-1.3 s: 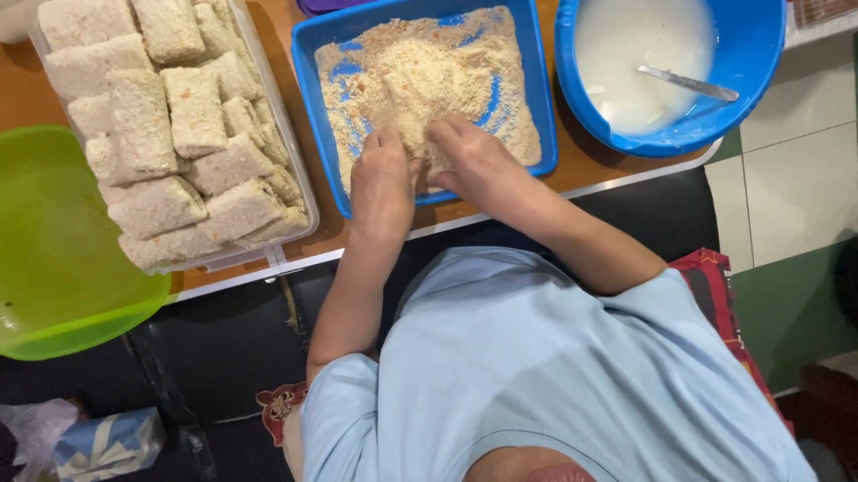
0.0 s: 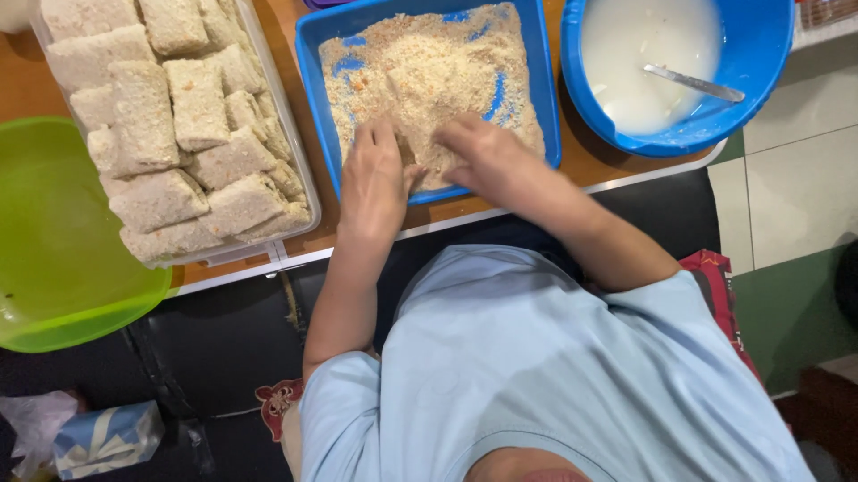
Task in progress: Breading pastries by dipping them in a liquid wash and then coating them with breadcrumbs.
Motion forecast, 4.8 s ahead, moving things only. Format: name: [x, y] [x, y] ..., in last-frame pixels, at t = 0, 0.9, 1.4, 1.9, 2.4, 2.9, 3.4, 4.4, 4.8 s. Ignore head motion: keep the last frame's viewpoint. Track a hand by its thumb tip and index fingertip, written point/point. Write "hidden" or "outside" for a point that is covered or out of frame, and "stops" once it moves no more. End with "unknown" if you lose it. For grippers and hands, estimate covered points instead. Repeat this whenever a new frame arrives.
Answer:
breadcrumb-coated pastry roll: [421, 78] [421, 78] [421, 78] [428, 89] [399, 59] [401, 48] [403, 57] [425, 74] [425, 75]
blue rectangular breadcrumb tray: [428, 96] [428, 96] [428, 96] [444, 112] [424, 106] stops
left hand: [420, 171]/[391, 126] [425, 143]/[377, 77] [404, 120]/[385, 79] [411, 129]/[393, 69] [387, 99]/[373, 56] [394, 99]/[379, 46] [393, 95]/[388, 37] [424, 162]/[391, 132] [412, 127]/[389, 78]
right hand: [450, 163]/[443, 137] [475, 98]/[462, 51] [452, 94]/[453, 71] [457, 122]/[455, 69] [398, 72]/[394, 29] [405, 49]/[412, 18] [407, 61]/[410, 48] [456, 162]/[464, 129] [440, 94]/[429, 66]

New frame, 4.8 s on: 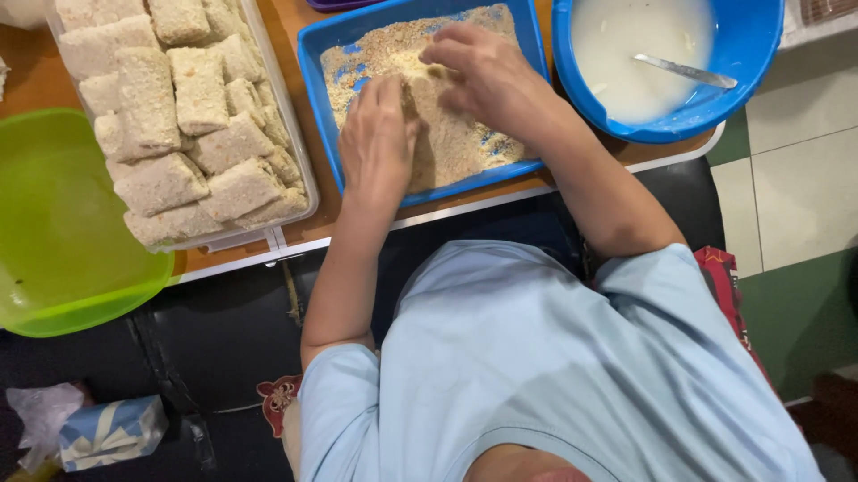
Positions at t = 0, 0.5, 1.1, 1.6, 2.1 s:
breadcrumb-coated pastry roll: [429, 74] [454, 60] [467, 66] [467, 66] [477, 62]
left hand: [416, 126]/[394, 77] [420, 137]/[377, 60] [428, 160]/[407, 105] [427, 106]/[426, 77] [413, 120]/[427, 89]
right hand: [443, 92]/[433, 64] [461, 85]/[451, 36] [478, 143]/[484, 109] [465, 89]/[452, 70] [486, 49]/[482, 29]

